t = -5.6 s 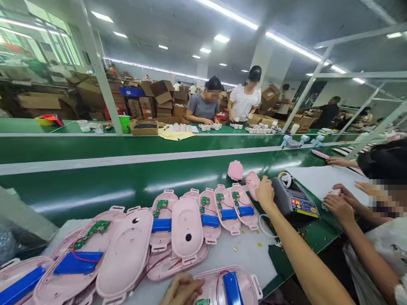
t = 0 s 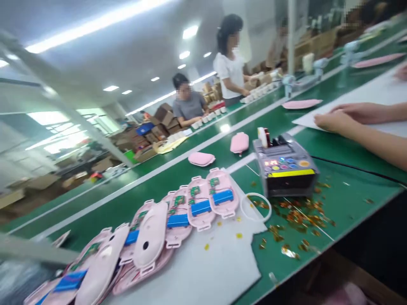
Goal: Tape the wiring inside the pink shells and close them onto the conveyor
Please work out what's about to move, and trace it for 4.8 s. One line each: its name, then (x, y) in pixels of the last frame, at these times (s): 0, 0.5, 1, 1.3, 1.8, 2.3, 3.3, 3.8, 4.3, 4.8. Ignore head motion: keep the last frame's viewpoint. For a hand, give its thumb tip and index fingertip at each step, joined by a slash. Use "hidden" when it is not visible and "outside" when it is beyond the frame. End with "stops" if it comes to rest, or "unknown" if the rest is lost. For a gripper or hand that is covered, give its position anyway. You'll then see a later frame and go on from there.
pink lid with wires: hidden hidden hidden outside (178, 223) (232, 171) (218, 192) (206, 210) (190, 243) (168, 297)
pink shell with battery: (151, 236) (151, 236) (151, 236) (151, 236) (151, 236) (151, 236) (164, 241) (172, 236) outside outside
pink lid with wires: hidden hidden outside (189, 227) (224, 171) (219, 184) hidden hidden hidden (234, 179)

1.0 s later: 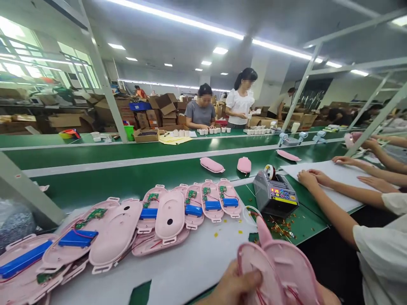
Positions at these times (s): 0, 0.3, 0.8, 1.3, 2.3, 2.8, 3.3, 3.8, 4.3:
pink lid with wires: hidden (217, 249) (210, 207) (243, 184) (243, 194) (243, 202) (234, 218) (201, 254) (199, 282)
pink shell with battery: (170, 215) (170, 215) (170, 215) (170, 215) (172, 222) (174, 221) (174, 286) outside (178, 296)
pink lid with wires: (291, 271) (227, 211) (239, 182) (241, 191) hidden hidden hidden (245, 191) (245, 191)
right hand: (288, 244)/(282, 224) (227, 229)/(230, 213) (239, 181)/(241, 179) (260, 200)/(251, 194) unknown

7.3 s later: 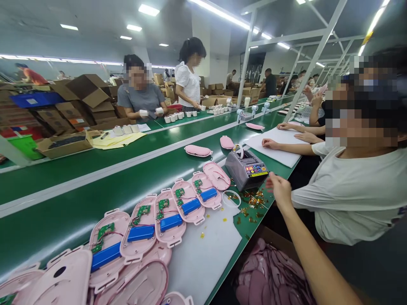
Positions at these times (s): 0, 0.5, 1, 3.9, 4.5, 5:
pink lid with wires: hidden hidden outside (144, 191) (157, 179) (157, 179)
pink shell with battery: (176, 300) (176, 300) (176, 300) (146, 198) (158, 185) (158, 185)
pink lid with wires: (139, 288) (139, 288) (139, 288) (139, 288) (144, 297) (191, 276)
right hand: (268, 170)/(264, 175) (253, 183)/(253, 184) (190, 255)/(197, 260) (148, 184)/(155, 178) (166, 279)/(179, 260) (211, 266)/(211, 241)

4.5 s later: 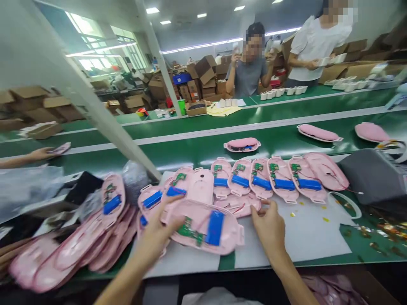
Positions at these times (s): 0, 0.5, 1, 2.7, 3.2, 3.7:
pink lid with wires: (239, 206) (290, 215) (253, 218) hidden hidden (220, 215)
pink shell with battery: (203, 227) (232, 246) stops
left hand: (183, 212)/(178, 197) (215, 252)/(220, 244) (203, 235)/(207, 233) unknown
right hand: (253, 207)/(262, 203) (309, 223)/(308, 207) (268, 221)/(268, 208) outside outside/(393, 191) (263, 207)/(263, 215)

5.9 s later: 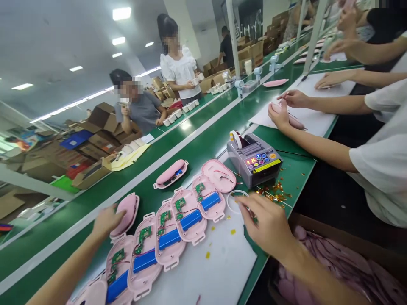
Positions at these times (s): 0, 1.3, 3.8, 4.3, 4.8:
pink lid with wires: (124, 213) (146, 202) stops
pink shell with battery: (128, 220) (149, 209) stops
pink lid with wires: (219, 175) outside hidden hidden outside
left hand: (140, 198)/(134, 202) outside unknown
right hand: (243, 206)/(235, 202) outside/(202, 284) (272, 155)/(273, 150) (262, 176)/(263, 182) (193, 270)/(203, 269)

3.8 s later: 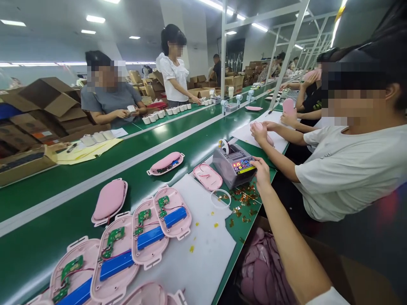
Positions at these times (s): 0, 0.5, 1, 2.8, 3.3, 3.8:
pink lid with wires: hidden hidden outside hidden hidden (57, 197)
right hand: (251, 160)/(251, 158) (243, 176)/(243, 182) (190, 247)/(197, 248) unknown

